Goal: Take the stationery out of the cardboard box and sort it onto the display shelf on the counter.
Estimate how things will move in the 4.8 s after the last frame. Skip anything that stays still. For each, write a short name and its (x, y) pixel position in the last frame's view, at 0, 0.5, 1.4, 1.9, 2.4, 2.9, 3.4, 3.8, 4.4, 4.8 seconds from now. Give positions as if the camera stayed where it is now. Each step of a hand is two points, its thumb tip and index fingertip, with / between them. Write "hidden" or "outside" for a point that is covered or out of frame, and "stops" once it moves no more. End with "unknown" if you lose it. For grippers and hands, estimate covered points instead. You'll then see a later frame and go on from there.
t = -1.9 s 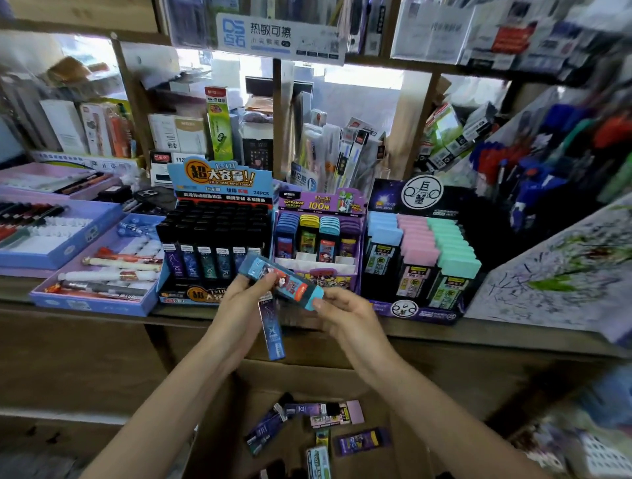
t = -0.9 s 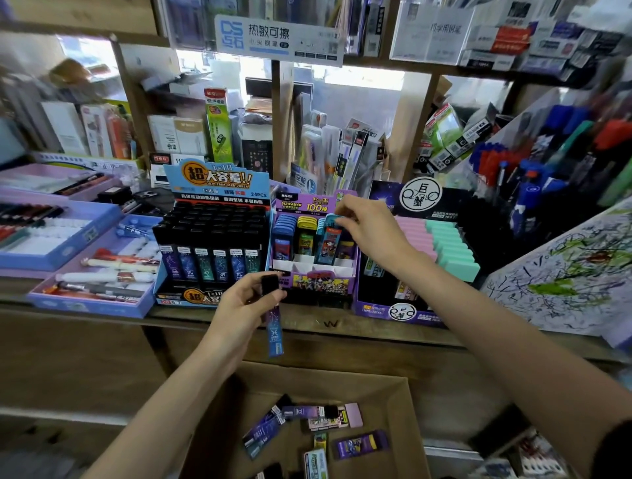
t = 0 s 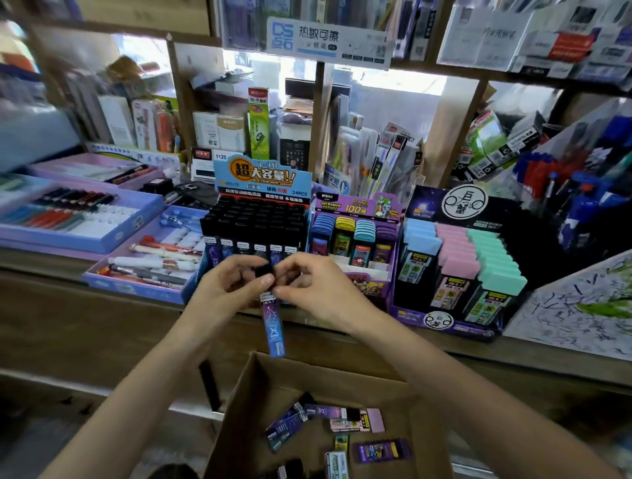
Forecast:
blue-pink slim lead tube: (271, 312) (209, 252) stops
purple-pink slim lead tube: (333, 412) (333, 412) (333, 412) (333, 412) (333, 412) (342, 429) (343, 446) (364, 432) (359, 409) (341, 404)
wide pink lead case: (357, 422) (357, 422) (357, 422) (357, 422) (357, 422) (357, 464) outside (373, 472) (362, 450) (349, 452)
dark purple slim lead tube: (289, 429) (289, 429) (289, 429) (289, 429) (297, 428) (313, 445) (318, 435) (320, 427) (330, 440) (326, 437)
dark purple slim lead tube: hidden hidden hidden hidden (291, 416) (310, 428) (313, 422) (315, 421) hidden hidden
indigo slim lead tube: (288, 418) (288, 418) (288, 418) (288, 418) (292, 421) (295, 425) (303, 421) (307, 422) (318, 432) (314, 420)
left hand: (270, 283)/(272, 264) (198, 292)/(188, 283) (222, 336)/(220, 327) (288, 438)/(282, 415) (294, 438)/(281, 429) (313, 458)/(305, 446) (319, 453)/(305, 443) (319, 439)/(310, 453) (334, 448)/(332, 440) (345, 440)/(333, 425)
right hand: (273, 289)/(271, 277) (215, 239)/(219, 235) (250, 302)/(251, 290) (351, 431)/(347, 412) (344, 434)/(345, 409) (351, 459)/(355, 447) (350, 472)/(359, 461) (365, 456)/(374, 451) (355, 434)/(365, 433) (342, 427)/(351, 426)

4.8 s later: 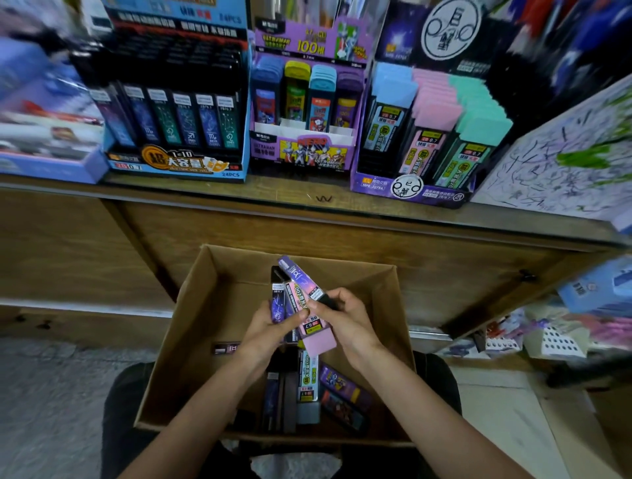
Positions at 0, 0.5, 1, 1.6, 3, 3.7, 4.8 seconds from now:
purple-pink slim lead tube: (303, 281) (259, 195) (145, 95) (131, 116) stops
wide pink lead case: (311, 320) (227, 269) (134, 247) (122, 234) (349, 152) (442, 134) (429, 149)
dark purple slim lead tube: (290, 314) (213, 259) (128, 242) (112, 228) (299, 169) (320, 177) (299, 160)
indigo slim lead tube: (278, 301) (200, 258) (110, 242) (95, 233) (277, 165) (296, 173) (260, 159)
left hand: (309, 314)/(298, 304) (231, 271)/(222, 254) (146, 252)/(139, 240) (133, 238)/(125, 225) (319, 188)/(303, 171) (322, 179)/(325, 174) (284, 162)/(287, 160)
right hand: (305, 303)/(315, 303) (282, 189)/(279, 183) (146, 74)/(152, 73) (124, 95)/(165, 115) (375, 129)/(376, 126) (450, 112)/(449, 97) (310, 125)/(314, 132)

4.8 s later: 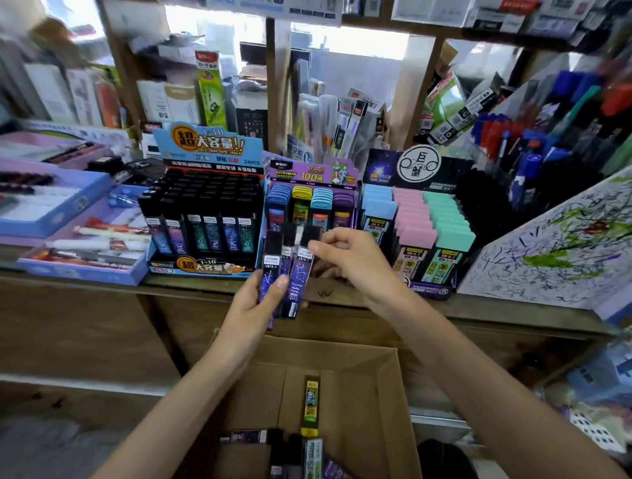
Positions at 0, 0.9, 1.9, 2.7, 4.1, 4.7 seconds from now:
dark purple slim lead tube: (300, 272) (201, 222) (193, 234) stops
dark purple slim lead tube: (286, 257) (169, 273) (159, 270) (224, 207) (210, 236) (210, 236)
indigo slim lead tube: (270, 271) (155, 278) (147, 282) (163, 275) (238, 222) (229, 229)
left hand: (287, 278)/(291, 269) (165, 278)/(179, 279) (154, 280)/(167, 280) (170, 275)/(186, 280) (204, 266)/(197, 244) (201, 282)/(193, 251)
right hand: (309, 245)/(312, 250) (207, 202)/(211, 195) (190, 216)/(205, 224) (234, 192)/(235, 185) (248, 189)/(246, 188) (231, 200)/(231, 191)

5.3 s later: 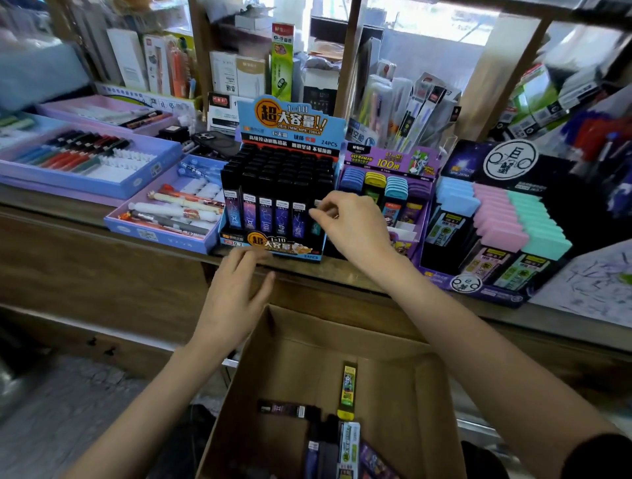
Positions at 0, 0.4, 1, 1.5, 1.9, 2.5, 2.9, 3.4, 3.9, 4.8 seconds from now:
wide light blue lead case: (349, 454) (349, 454) (349, 454) (360, 477) (382, 442) (387, 416) (376, 389) (402, 360) (403, 314) (460, 220)
teal cartoon lead case: hidden outside outside outside outside (380, 455) (373, 434) (351, 398) (312, 336) (333, 300)
purple cartoon lead case: (376, 463) (376, 463) (376, 463) hidden hidden hidden hidden (356, 384) (322, 330) (343, 296)
dark red slim lead tube: (289, 410) (289, 410) (289, 410) (308, 430) (312, 443) (335, 428) (331, 378) (324, 340) (318, 310) (306, 251)
left hand: (271, 274)/(270, 255) (311, 387)/(304, 367) (318, 448)/(304, 397) (322, 463)/(313, 450) (327, 465)/(314, 462) (347, 422)/(352, 420) (358, 406)/(354, 391) (350, 378)/(346, 366) (314, 316)/(311, 307) (333, 288)/(327, 271)
right hand: (309, 206)/(317, 209) (366, 381)/(364, 370) outside/(369, 461) outside (374, 462)/(377, 453) (372, 428)/(378, 421) (363, 401)/(366, 389) (394, 370)/(397, 352) (409, 304)/(417, 303) (449, 207)/(456, 192)

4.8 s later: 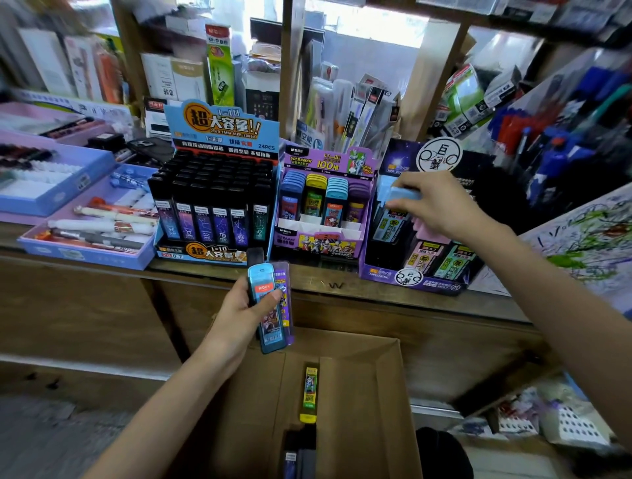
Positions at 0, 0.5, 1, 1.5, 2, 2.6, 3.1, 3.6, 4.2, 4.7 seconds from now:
teal cartoon lead case: (267, 307) (278, 304) (295, 297) (257, 268) (268, 272) (279, 291) (289, 289) (299, 280) (353, 175) (339, 197)
purple cartoon lead case: (283, 301) (294, 299) (314, 292) (331, 286) (337, 282) (382, 174) (356, 209) stops
dark red slim lead tube: (256, 257) (266, 253) (286, 242) (254, 211) (275, 218) (284, 237) hidden hidden (280, 276) (278, 280)
left hand: (278, 293)/(273, 276) (289, 289)/(285, 272) (308, 279)/(307, 261) (275, 242)/(275, 241) (304, 263)/(295, 247) (292, 265)/(296, 257) (302, 267)/(304, 257) (314, 261)/(314, 256) (286, 258)/(294, 264) (284, 261)/(293, 268)
right hand: (386, 204)/(392, 189) (380, 209)/(392, 201) (321, 242)/(321, 249) (311, 261)/(303, 263) (331, 297)/(325, 275) (382, 161)/(387, 154) (353, 193)/(370, 171) (326, 210)/(331, 209) (376, 151)/(373, 151) (345, 167)/(347, 167)

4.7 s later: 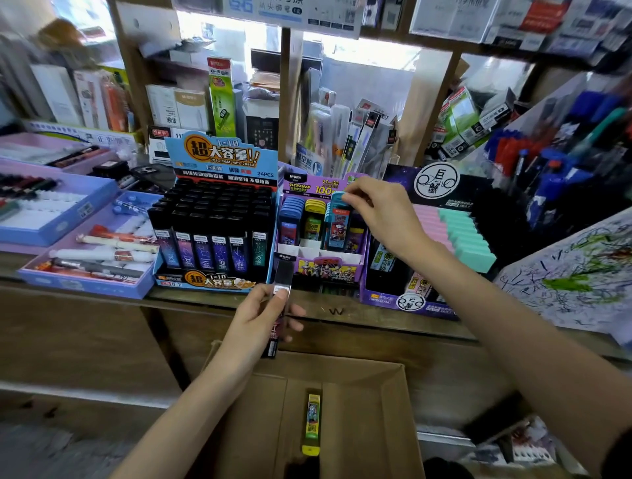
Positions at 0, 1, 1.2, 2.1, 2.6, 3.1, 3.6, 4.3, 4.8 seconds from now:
dark red slim lead tube: (278, 307) (291, 303) (297, 307) (260, 250) (255, 252) stops
green slim lead tube: hidden hidden hidden hidden hidden outside outside (236, 474) (278, 463)
grey-sided purple lead tube: outside outside outside outside outside outside outside outside (304, 468)
grey-sided slim lead tube: hidden hidden hidden hidden outside outside outside outside (291, 464)
left hand: (283, 290)/(292, 296) (298, 286)/(308, 290) (304, 290)/(316, 291) (222, 294)/(214, 271) (234, 336)/(234, 318) outside outside (244, 474)/(246, 473) (308, 466)/(298, 442)
right hand: (343, 194)/(345, 192) (319, 241)/(319, 240) (304, 269)/(302, 271) (258, 226)/(260, 211) (265, 256)/(276, 249) outside/(315, 476) outside outside (283, 446)/(287, 435)

